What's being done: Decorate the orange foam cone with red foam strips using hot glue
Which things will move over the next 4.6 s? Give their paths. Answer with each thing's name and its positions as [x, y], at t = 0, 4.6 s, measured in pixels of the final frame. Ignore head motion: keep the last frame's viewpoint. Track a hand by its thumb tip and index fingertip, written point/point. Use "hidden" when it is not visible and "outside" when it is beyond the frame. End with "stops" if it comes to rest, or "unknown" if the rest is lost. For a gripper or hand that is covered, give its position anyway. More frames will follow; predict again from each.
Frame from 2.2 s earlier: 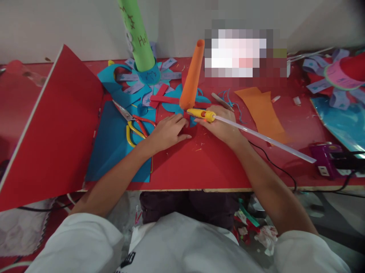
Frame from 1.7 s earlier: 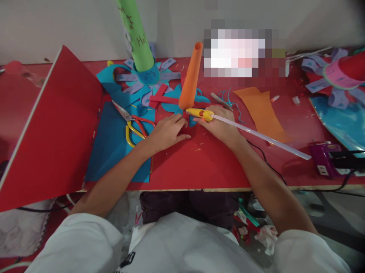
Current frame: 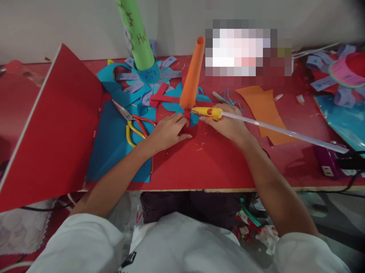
yellow hot glue gun: [209, 112] [215, 105]
left hand: [190, 136]/[185, 127] [199, 81]/[199, 78]
right hand: [201, 117]/[208, 118] [207, 109]/[210, 103]

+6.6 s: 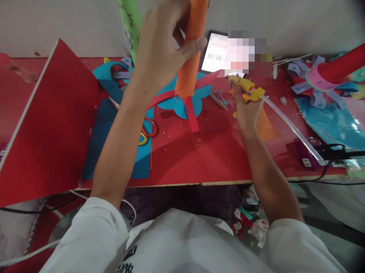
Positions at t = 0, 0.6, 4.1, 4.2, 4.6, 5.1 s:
yellow hot glue gun: [247, 88] [245, 89] hidden [239, 92] stops
orange foam cone with blue flower base and red strips: [188, 64] [186, 75] [179, 83] [180, 85] [185, 77] [186, 83]
left hand: [200, 45]/[198, 28] [182, 61]/[194, 31] [194, 75]/[198, 53] [189, 82]/[193, 62] [197, 68]/[196, 40] [194, 84]/[195, 70]

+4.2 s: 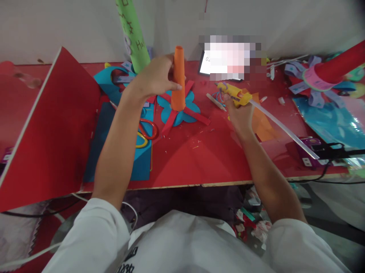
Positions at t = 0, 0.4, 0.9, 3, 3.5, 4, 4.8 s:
yellow hot glue gun: [237, 94] [236, 94] [237, 94] [266, 114] [268, 118] stops
orange foam cone with blue flower base and red strips: [179, 88] [183, 81] [185, 86] [182, 86] [184, 85] [184, 84] [185, 87]
slim gray-brown pen: [216, 102] [216, 102] [216, 102] [216, 102] [216, 102] [214, 100] [223, 86]
left hand: [188, 86]/[191, 66] [195, 72]/[193, 46] [192, 87]/[193, 73] [188, 80]/[189, 70] [191, 78]/[193, 71] [189, 77]/[190, 70] [189, 62]/[190, 45]
right hand: [224, 95]/[221, 97] [225, 95]/[223, 96] [224, 95]/[223, 93] [273, 113]/[274, 107] [221, 95]/[218, 101] [220, 100]/[219, 102] [225, 95]/[222, 94]

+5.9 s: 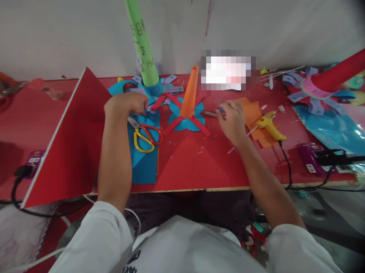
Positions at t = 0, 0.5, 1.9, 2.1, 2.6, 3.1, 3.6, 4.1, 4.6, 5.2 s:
scissors with yellow and red handles: [141, 131] [141, 131] [141, 131] [141, 131] [141, 131] [141, 131] [141, 131] [141, 131] [138, 131] [174, 121]
small blue foam strip: [148, 108] [190, 124] [193, 134] [190, 129] [190, 130] [189, 130] [186, 125] [146, 122] hidden hidden
left hand: [154, 116]/[145, 109] [193, 129]/[189, 129] [196, 139]/[191, 138] [190, 131]/[187, 132] [191, 129]/[187, 127] [191, 127]/[185, 133] [185, 124]/[180, 126] [108, 93]/[111, 103] [102, 92]/[105, 102] [137, 99]/[134, 102]
right hand: [218, 112]/[214, 111] [190, 130]/[188, 123] [191, 132]/[194, 133] [192, 130]/[193, 132] [193, 131]/[194, 135] [190, 133]/[192, 135] [192, 131]/[190, 132] [155, 134]/[152, 121] [144, 136]/[137, 128] [183, 139]/[185, 131]

